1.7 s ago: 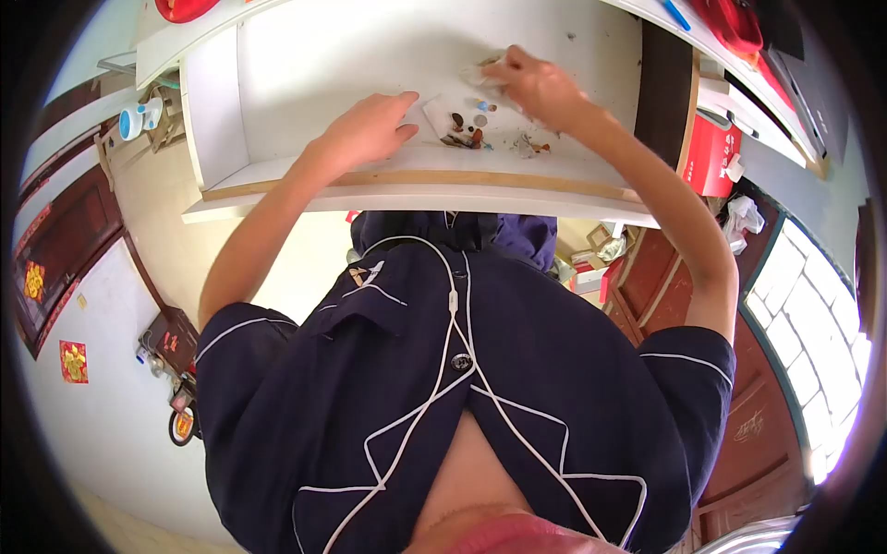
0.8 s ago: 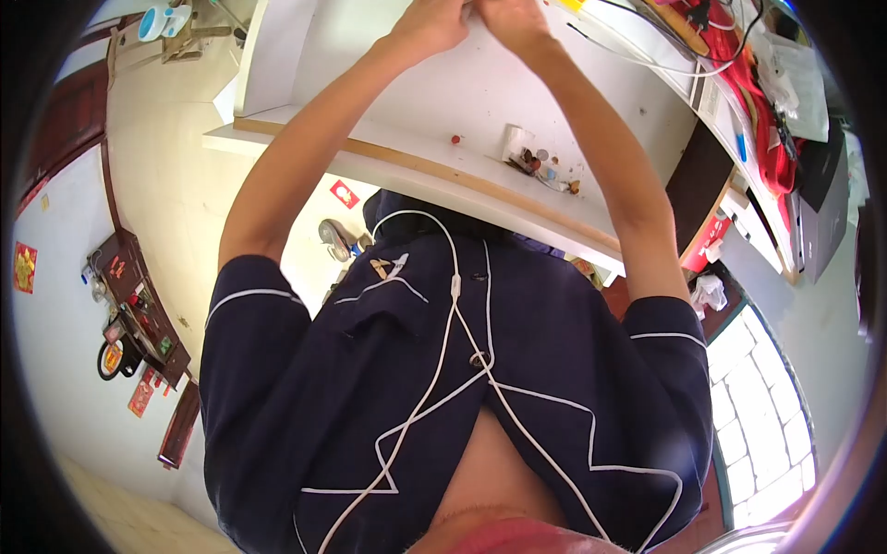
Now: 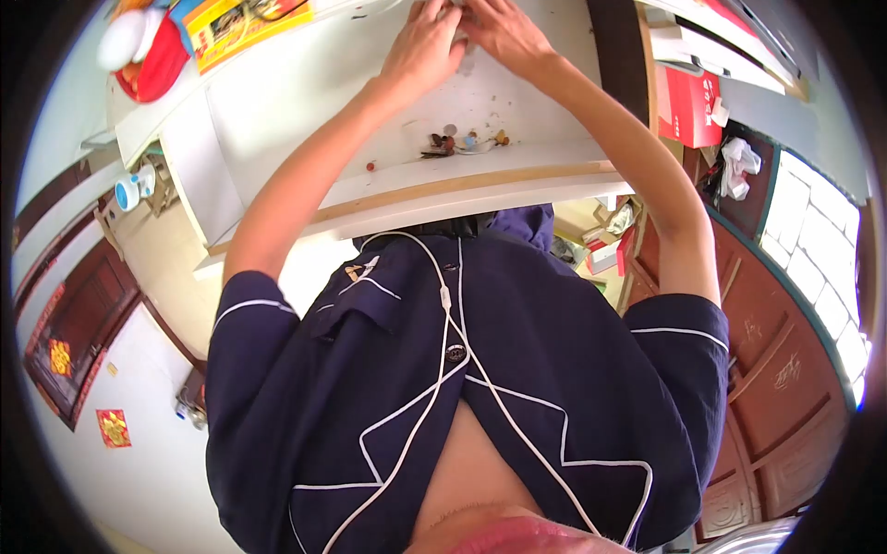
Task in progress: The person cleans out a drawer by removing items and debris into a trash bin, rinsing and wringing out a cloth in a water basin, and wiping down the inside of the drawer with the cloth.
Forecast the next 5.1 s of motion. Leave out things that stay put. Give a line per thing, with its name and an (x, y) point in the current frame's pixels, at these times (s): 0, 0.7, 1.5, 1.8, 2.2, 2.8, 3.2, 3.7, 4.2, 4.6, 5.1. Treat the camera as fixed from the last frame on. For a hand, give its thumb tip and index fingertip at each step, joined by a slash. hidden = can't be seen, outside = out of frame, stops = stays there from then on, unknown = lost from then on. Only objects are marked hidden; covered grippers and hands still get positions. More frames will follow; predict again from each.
white cleaning cloth: (466, 55) (535, 54) (472, 137) (515, 129) (465, 128) (470, 105) (523, 83) (464, 133) stops
small blue plastic piece: (468, 143) (468, 143) (468, 143) (468, 143) (468, 143) hidden hidden hidden hidden (443, 66) (393, 108)
left hand: (464, 42)/(464, 16) (565, 45)/(571, 22) (449, 130)/(453, 122) (359, 156)/(350, 157) (374, 163)/(379, 158) (374, 143)/(376, 138) (393, 137)/(396, 116) (408, 135)/(412, 120) (449, 83)/(453, 73) (411, 85)/(420, 82) (392, 113)/(391, 112)
right hand: (474, 36)/(463, 24) (571, 49)/(564, 36) (501, 137)/(484, 133) (528, 135)/(514, 135) (479, 130)/(464, 126) (476, 108)/(460, 94) (523, 87)/(513, 66) (488, 147)/(472, 134) (520, 17)/outside (455, 67)/(446, 54) (399, 120)/(396, 99)

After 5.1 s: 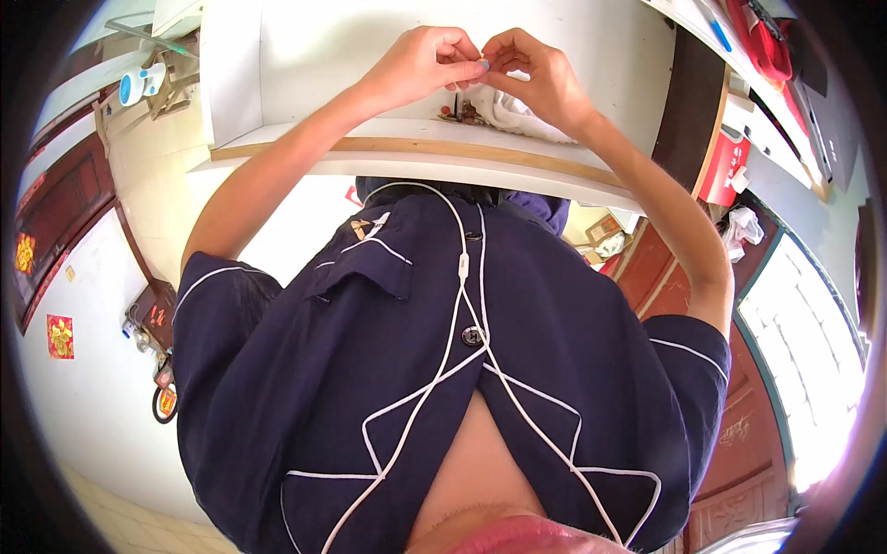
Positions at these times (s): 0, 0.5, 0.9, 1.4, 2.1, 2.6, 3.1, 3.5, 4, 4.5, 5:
white cleaning cloth: (513, 112) (505, 111) (566, 102) (581, 108) (595, 67) (545, 94) (563, 97) (583, 101) stops
bunch of small debris and paper scraps: (459, 112) (459, 112) (459, 112) (459, 112) (459, 112) (459, 112) (459, 112) (471, 113) (465, 114) (471, 63) (495, 113)
small blue plastic piece: (484, 62) (465, 78) hidden hidden hidden hidden (475, 99) (470, 109) hidden hidden hidden
left hand: (481, 67)/(476, 66) (468, 77)/(459, 79) (464, 82)/(455, 81) (460, 84)/(451, 79) (461, 85)/(454, 82) (462, 88)/(458, 84) (467, 103)/(472, 96) (465, 114)/(464, 106) (469, 107)/(459, 117) (468, 42)/(468, 67) (519, 81)/(505, 98)
right hand: (485, 76)/(488, 55) (515, 120)/(512, 102) (577, 83)/(571, 85) (593, 109)/(598, 88) (599, 65)/(603, 46) (564, 81)/(558, 65) (531, 93)/(524, 82) (479, 121)/(471, 106) (459, 126)/(466, 125) (466, 60)/(471, 75) (505, 110)/(509, 115)

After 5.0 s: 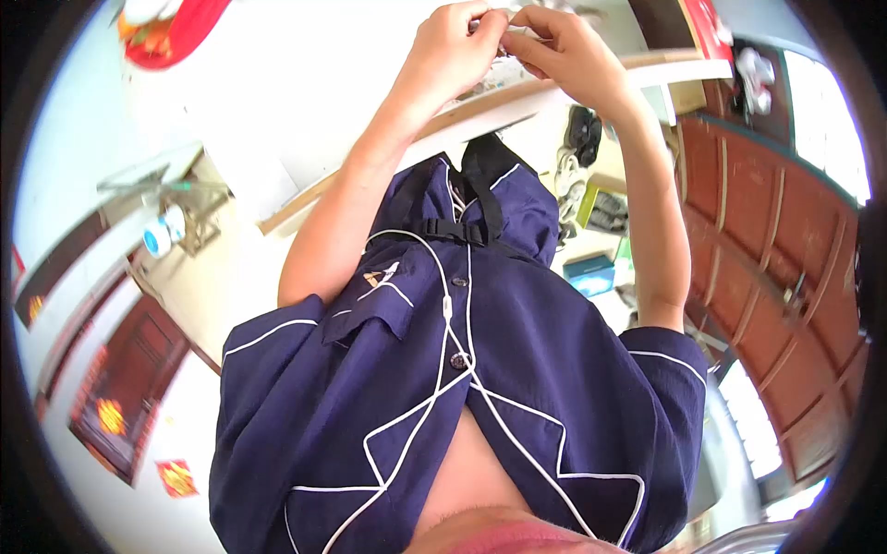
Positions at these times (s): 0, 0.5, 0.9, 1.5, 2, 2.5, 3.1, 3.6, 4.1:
bunch of small debris and paper scraps: (499, 33) (631, 265) (563, 336) (526, 313) (517, 274) (517, 269) hidden hidden hidden
left hand: (499, 14)/(498, 38) (642, 255)/(623, 252) (574, 334)/(565, 326) (532, 307)/(526, 300) (520, 269)/(518, 267) (528, 260)/(519, 257) (520, 287)/(512, 286) (520, 291)/(520, 285) (467, 211)/(493, 195)
right hand: (505, 40)/(511, 48) (627, 273)/(621, 268) (562, 336)/(559, 333) (527, 316)/(527, 312) (518, 281)/(519, 277) (516, 277)/(519, 275) (514, 282)/(506, 270) (524, 282)/(529, 278) (509, 221)/(518, 207)

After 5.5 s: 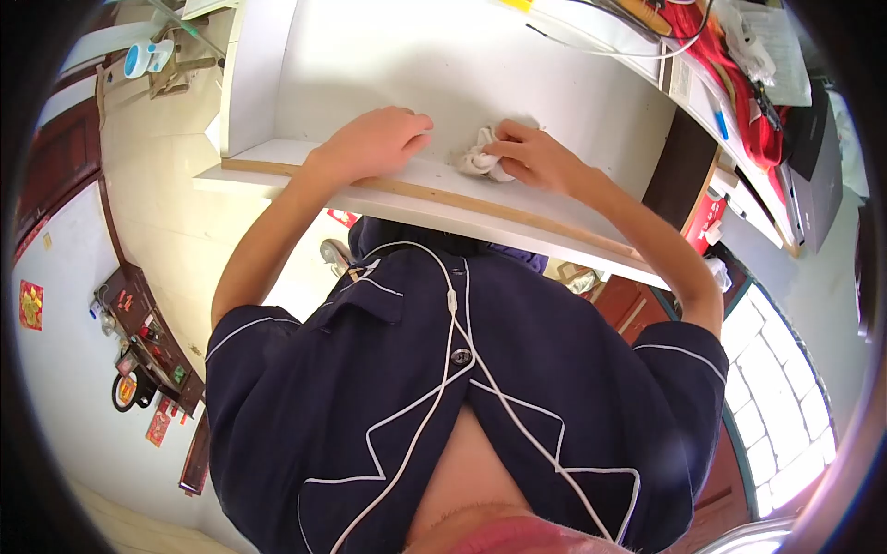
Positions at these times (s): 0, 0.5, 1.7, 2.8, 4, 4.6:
white cleaning cloth: (488, 152) (435, 85) (334, 71) (513, 131) (548, 96) (584, 155)
left hand: (421, 138)/(419, 132) (399, 121)/(398, 111) (326, 112)/(322, 103) (372, 137)/(377, 104) (529, 79)/(570, 55) (576, 138)/(612, 103)
right hand: (504, 167)/(481, 156) (468, 114)/(441, 107) (365, 105)/(338, 97) (518, 151)/(498, 143) (556, 86)/(554, 67) (593, 138)/(591, 123)

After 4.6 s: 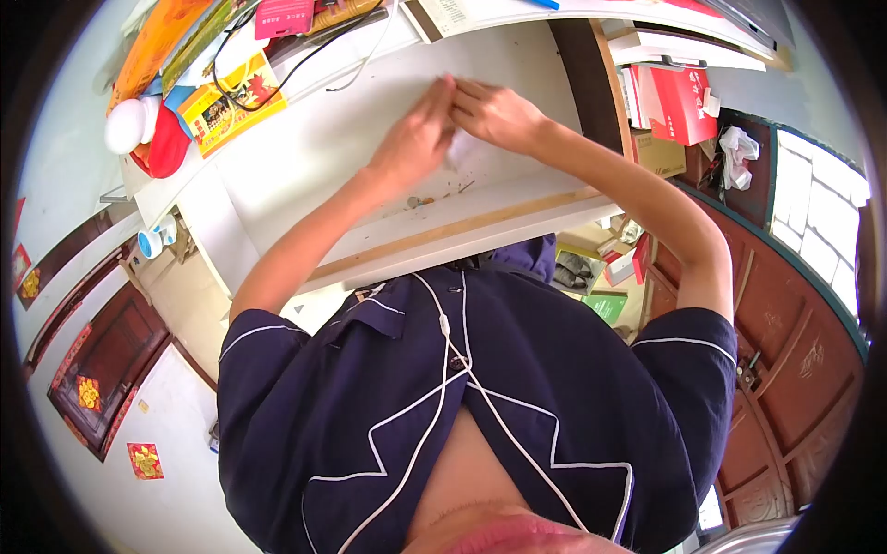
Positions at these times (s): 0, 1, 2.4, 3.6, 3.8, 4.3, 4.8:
white cleaning cloth: (459, 141) (509, 148) (410, 157) (389, 175) (372, 183) (362, 204) (376, 201)
left hand: (452, 129)/(451, 76) (481, 144)/(503, 143) (395, 165)/(387, 165) (359, 181)/(355, 178) (344, 181)/(344, 182) (343, 185)/(343, 190) (356, 181)/(355, 186)
right hand: (473, 115)/(461, 104) (527, 154)/(527, 152) (419, 125)/(418, 139) (428, 153)/(432, 143) (404, 184)/(376, 190) (399, 210)/(376, 218) (416, 202)/(389, 213)

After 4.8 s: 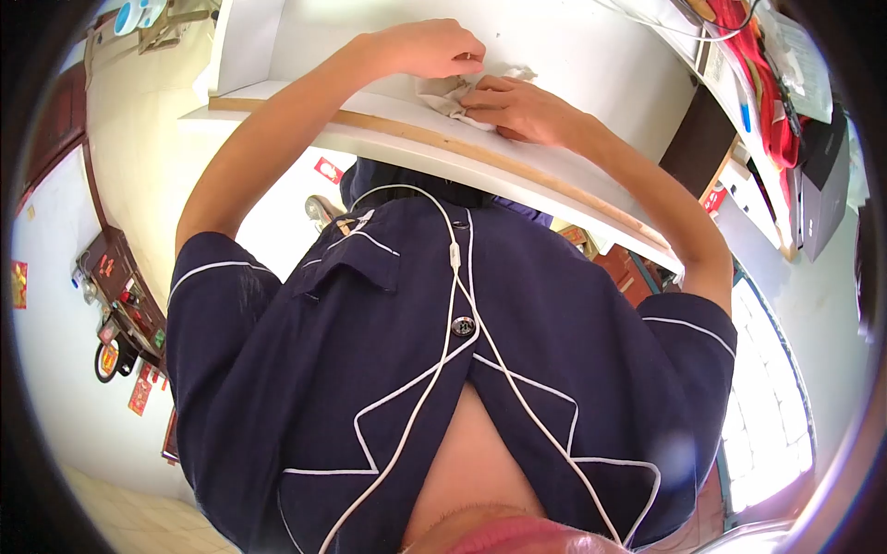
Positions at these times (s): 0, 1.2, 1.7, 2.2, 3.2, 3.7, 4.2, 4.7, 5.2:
white cleaning cloth: (464, 97) (549, 118) (496, 284) (396, 320) (359, 280) (363, 275) (359, 277) (388, 274) (402, 273)
left hand: (476, 66)/(462, 67) (491, 60)/(512, 61) (522, 279)/(511, 267) (418, 327)/(414, 317) (384, 281)/(376, 276) (385, 275)/(379, 263) (384, 267)/(375, 253) (406, 263)/(398, 244) (446, 176)/(437, 174)
right hand: (502, 128)/(471, 117) (584, 129)/(556, 94) (524, 301)/(519, 276) (400, 330)/(405, 320) (343, 286)/(348, 275) (343, 283)/(340, 274) (346, 289)/(343, 278) (379, 293)/(381, 284) (403, 294)/(408, 287)

